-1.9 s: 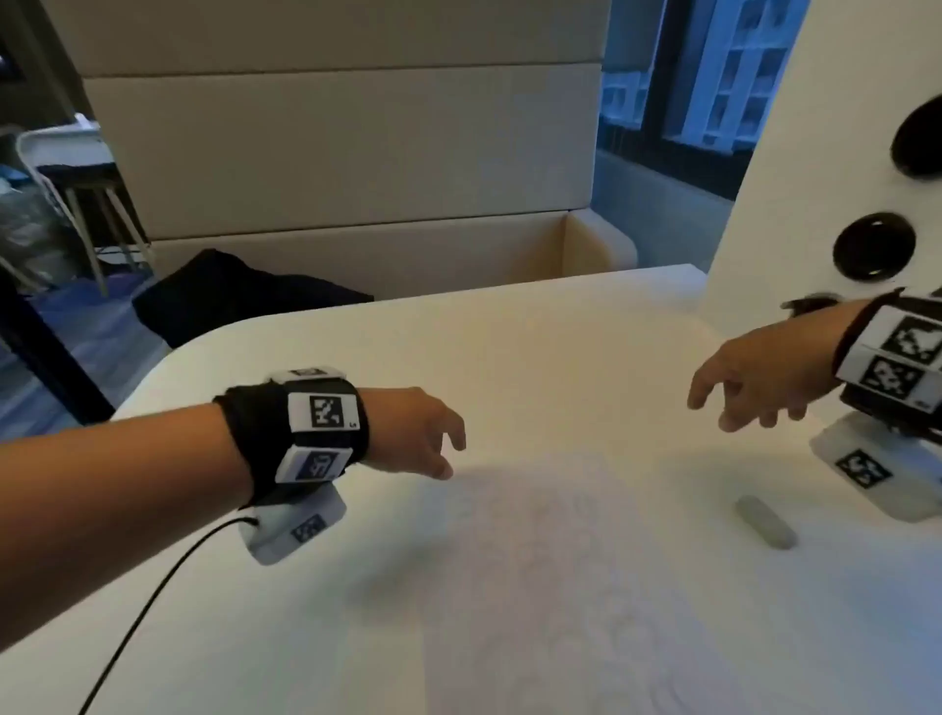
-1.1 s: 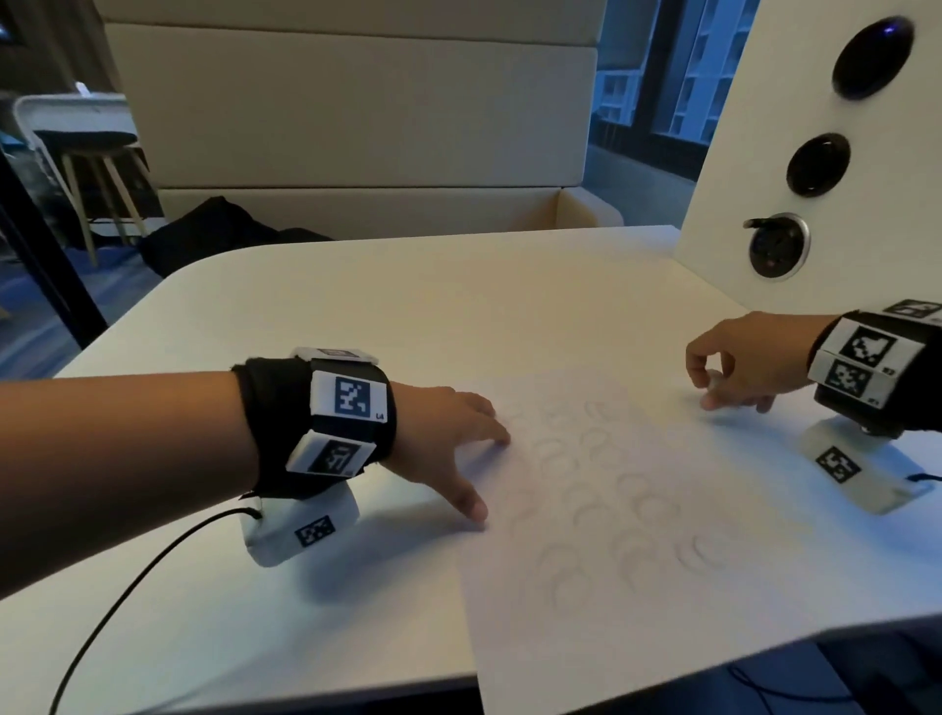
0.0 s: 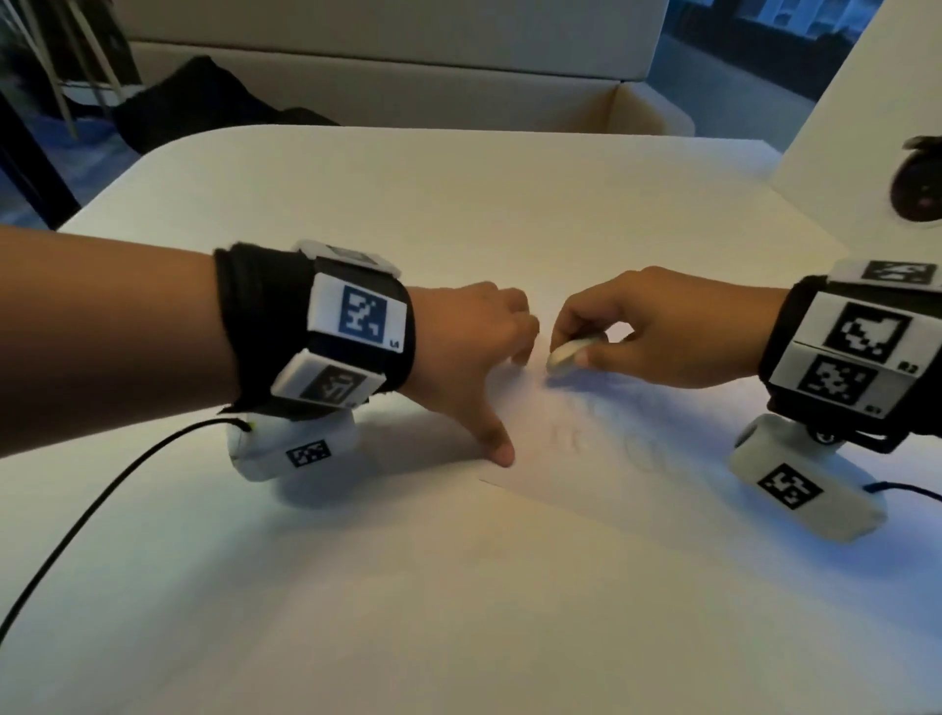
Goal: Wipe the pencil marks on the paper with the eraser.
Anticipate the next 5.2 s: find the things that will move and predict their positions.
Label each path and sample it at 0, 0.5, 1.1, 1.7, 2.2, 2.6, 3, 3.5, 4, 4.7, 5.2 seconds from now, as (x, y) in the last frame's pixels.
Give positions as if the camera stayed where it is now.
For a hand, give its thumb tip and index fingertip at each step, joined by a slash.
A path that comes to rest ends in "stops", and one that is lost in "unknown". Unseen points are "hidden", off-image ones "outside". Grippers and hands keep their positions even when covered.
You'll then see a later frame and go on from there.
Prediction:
white oblong eraser: (574, 351) (599, 387) (597, 372) (582, 372) (582, 409) (595, 376) (600, 414) (609, 391) (619, 399) (645, 395) (637, 389)
sheet of paper with pencil marks: (670, 435) (688, 448) (690, 441) stops
left hand: (517, 458)/(524, 360) (551, 520)/(597, 362) (549, 503)/(595, 334) (553, 501)/(607, 347) (554, 500)/(597, 337) (556, 503)/(592, 334) (557, 505)/(588, 334) (562, 507)/(591, 330) (561, 508)/(592, 331) (547, 508)/(590, 333) (547, 506)/(592, 330)
right hand: (556, 362)/(547, 356) (575, 396)/(581, 388) (570, 377)/(597, 380) (556, 381)/(579, 379) (564, 408)/(585, 407) (572, 383)/(593, 386) (579, 414)/(603, 416) (593, 392)/(611, 395) (597, 403)/(613, 403) (611, 405)/(626, 401) (605, 395)/(625, 395)

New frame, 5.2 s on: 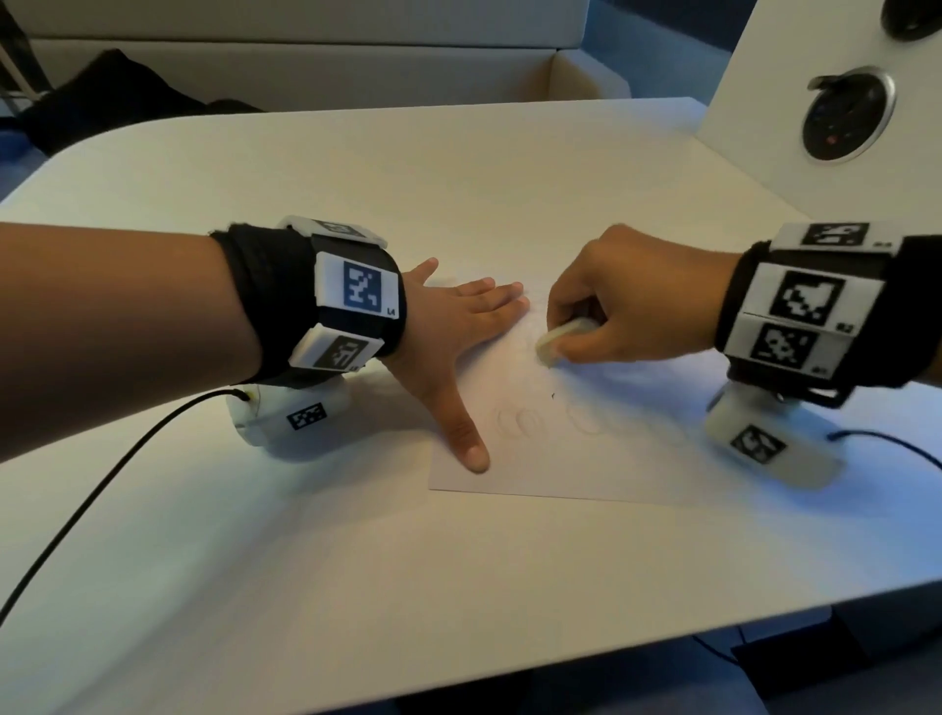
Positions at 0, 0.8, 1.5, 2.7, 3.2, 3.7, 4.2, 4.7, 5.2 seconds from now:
white oblong eraser: (562, 338) (507, 366) (537, 344) (509, 370) (506, 372) (505, 425) (522, 399) (535, 379) (528, 423)
sheet of paper with pencil marks: (626, 385) (624, 386) (627, 386) (626, 399) stops
left hand: (486, 460)/(525, 290) (490, 461)/(538, 312) (486, 457)/(524, 295) (488, 493)/(543, 321) (489, 495)/(547, 325) (484, 496)/(532, 325) (486, 502)/(527, 319) stops
right hand: (534, 348)/(555, 347) (478, 377)/(503, 372) (506, 355)/(529, 352) (476, 391)/(490, 384) (473, 392)/(494, 385) (474, 443)/(498, 436) (491, 419)/(514, 416) (505, 399)/(528, 394) (494, 441)/(524, 433)

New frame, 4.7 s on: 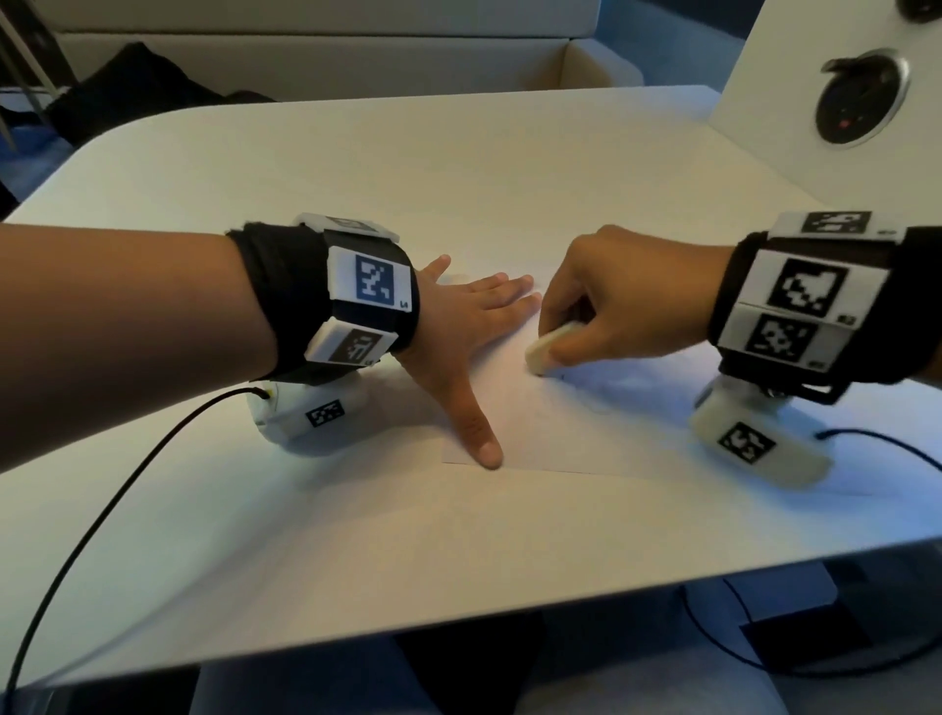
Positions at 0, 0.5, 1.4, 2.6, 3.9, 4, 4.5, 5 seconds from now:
white oblong eraser: (549, 346) (542, 386) (549, 371) (540, 348) (556, 396) (566, 368) (629, 317) (581, 382)
sheet of paper with pencil marks: (633, 370) (634, 372) (637, 371) (636, 371) (636, 374) (642, 375) (647, 383) (641, 385)
left hand: (502, 458)/(539, 290) (502, 460)/(539, 295) (501, 458)/(540, 294) (496, 459)/(544, 297) (496, 465)/(542, 290) (497, 462)/(540, 289) (538, 441)/(566, 272) (556, 467)/(595, 312)
right hand: (521, 364)/(542, 362) (511, 402)/(538, 396) (520, 389)/(542, 379) (511, 364)/(533, 359) (529, 410)/(549, 404) (538, 387)/(554, 382) (609, 334)/(595, 326) (551, 386)/(581, 388)

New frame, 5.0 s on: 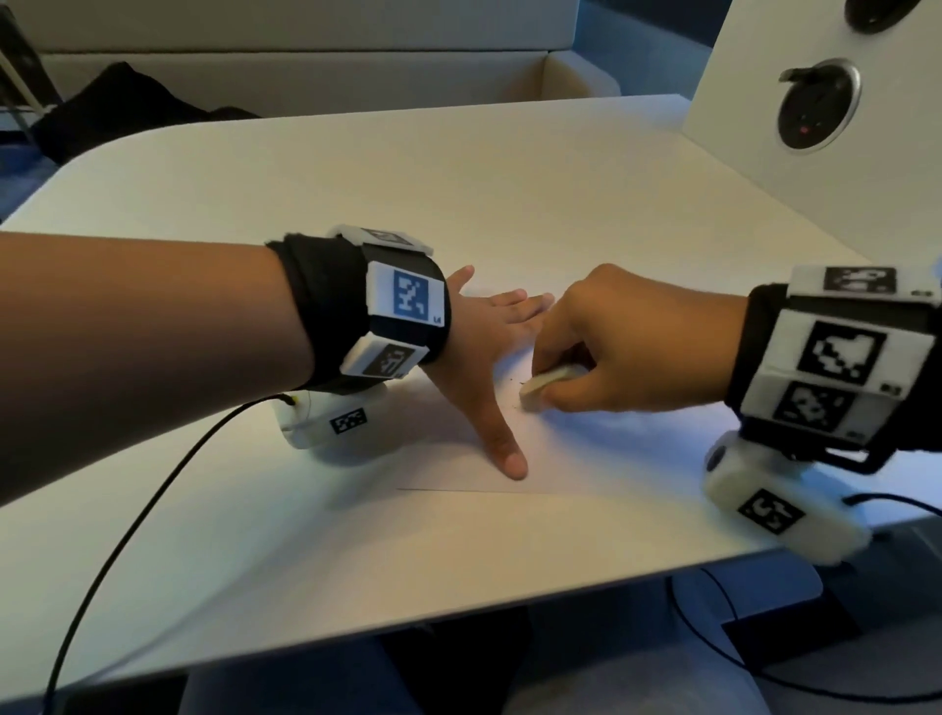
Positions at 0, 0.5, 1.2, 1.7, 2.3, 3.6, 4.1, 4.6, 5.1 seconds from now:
white oblong eraser: (548, 385) (547, 389) (552, 386) (556, 408) (564, 412) (574, 372) (543, 419) (603, 352) (579, 363)
left hand: (526, 469)/(566, 317) (527, 468)/(565, 316) (526, 469)/(559, 310) (523, 473)/(557, 311) (522, 475)/(558, 309) (524, 477)/(557, 308) (520, 477)/(565, 328) (558, 450)/(587, 289) (557, 481)/(613, 337)
right hand: (518, 389)/(549, 391) (515, 403)/(542, 401) (523, 394)/(547, 394) (525, 420)/(553, 419) (534, 422)/(563, 423) (544, 387)/(565, 384) (516, 430)/(533, 428) (582, 366)/(580, 364) (548, 381)/(566, 379)

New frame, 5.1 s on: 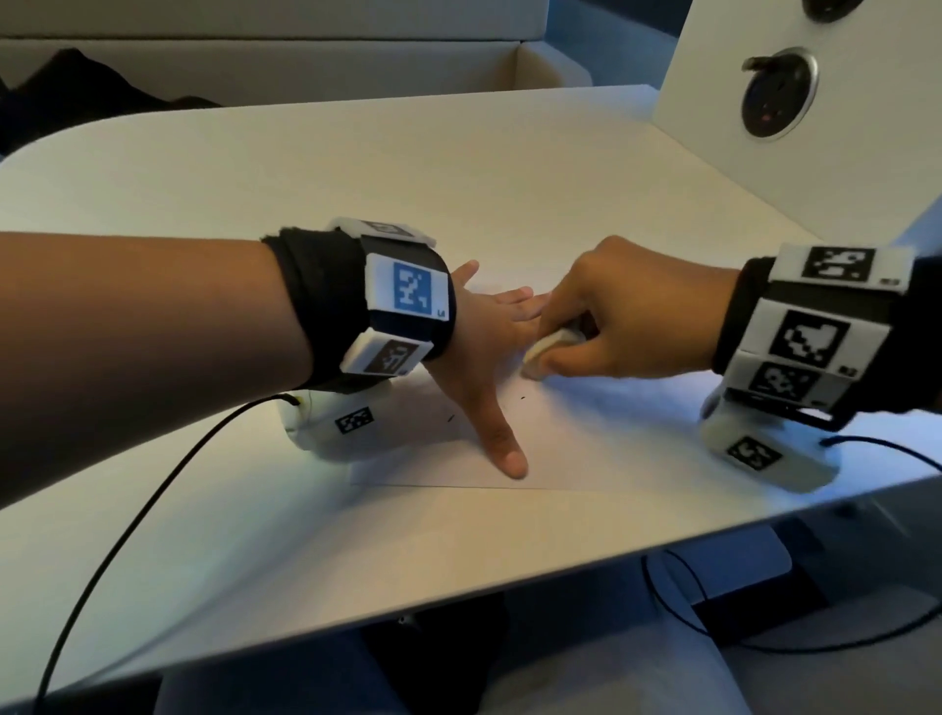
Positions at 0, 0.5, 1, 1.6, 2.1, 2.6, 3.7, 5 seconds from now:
white oblong eraser: (548, 349) (546, 390) (554, 376) (562, 367) (567, 357) (562, 400) (561, 286) (508, 352)
left hand: (528, 468)/(583, 324) (527, 469)/(575, 320) (525, 471)/(577, 315) (524, 469)/(575, 310) (523, 470)/(569, 309) (524, 474)/(574, 315) (508, 401)/(538, 244) (494, 438)/(537, 292)
right hand: (516, 368)/(536, 366) (517, 409)/(542, 404) (524, 404)/(543, 395) (534, 395)/(550, 387) (538, 384)/(561, 374) (536, 419)/(559, 410) (542, 291)/(560, 296) (481, 363)/(516, 362)

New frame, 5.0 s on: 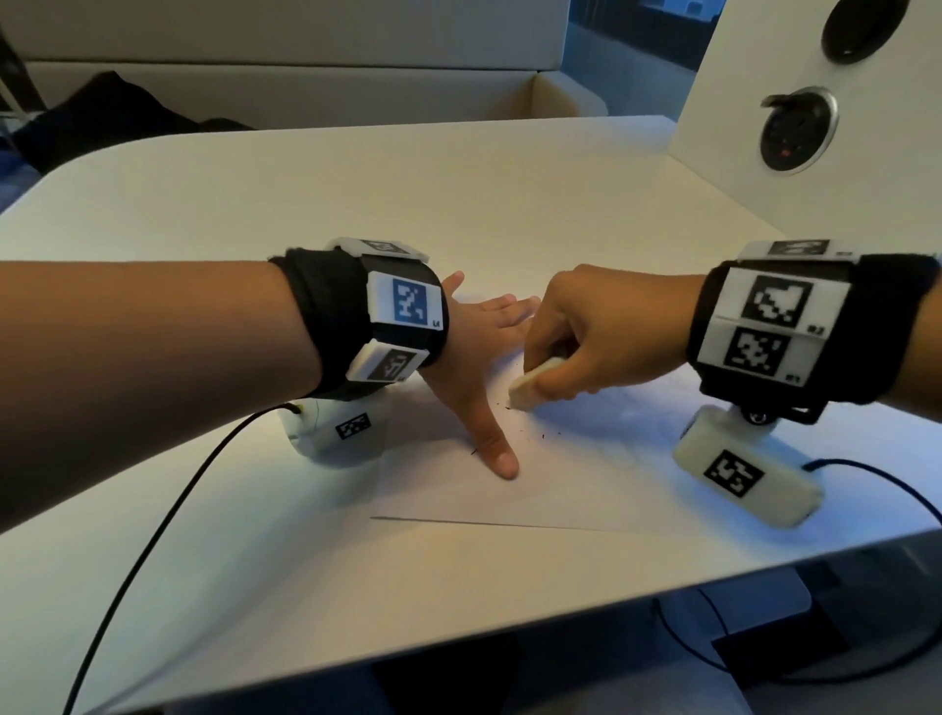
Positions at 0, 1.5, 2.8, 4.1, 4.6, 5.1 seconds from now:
white oblong eraser: (533, 382) (567, 365) (562, 384) (564, 388) (578, 352) (592, 384)
left hand: (518, 468)/(560, 320) (509, 468)/(546, 308) (508, 472)/(543, 304) (552, 475)/(589, 325) (547, 475)/(581, 311) (547, 477)/(575, 312)
right hand: (507, 393)/(541, 392) (540, 377)/(567, 379) (538, 392)/(573, 395) (538, 403)/(566, 400) (553, 370)/(570, 365) (563, 398)/(589, 392)

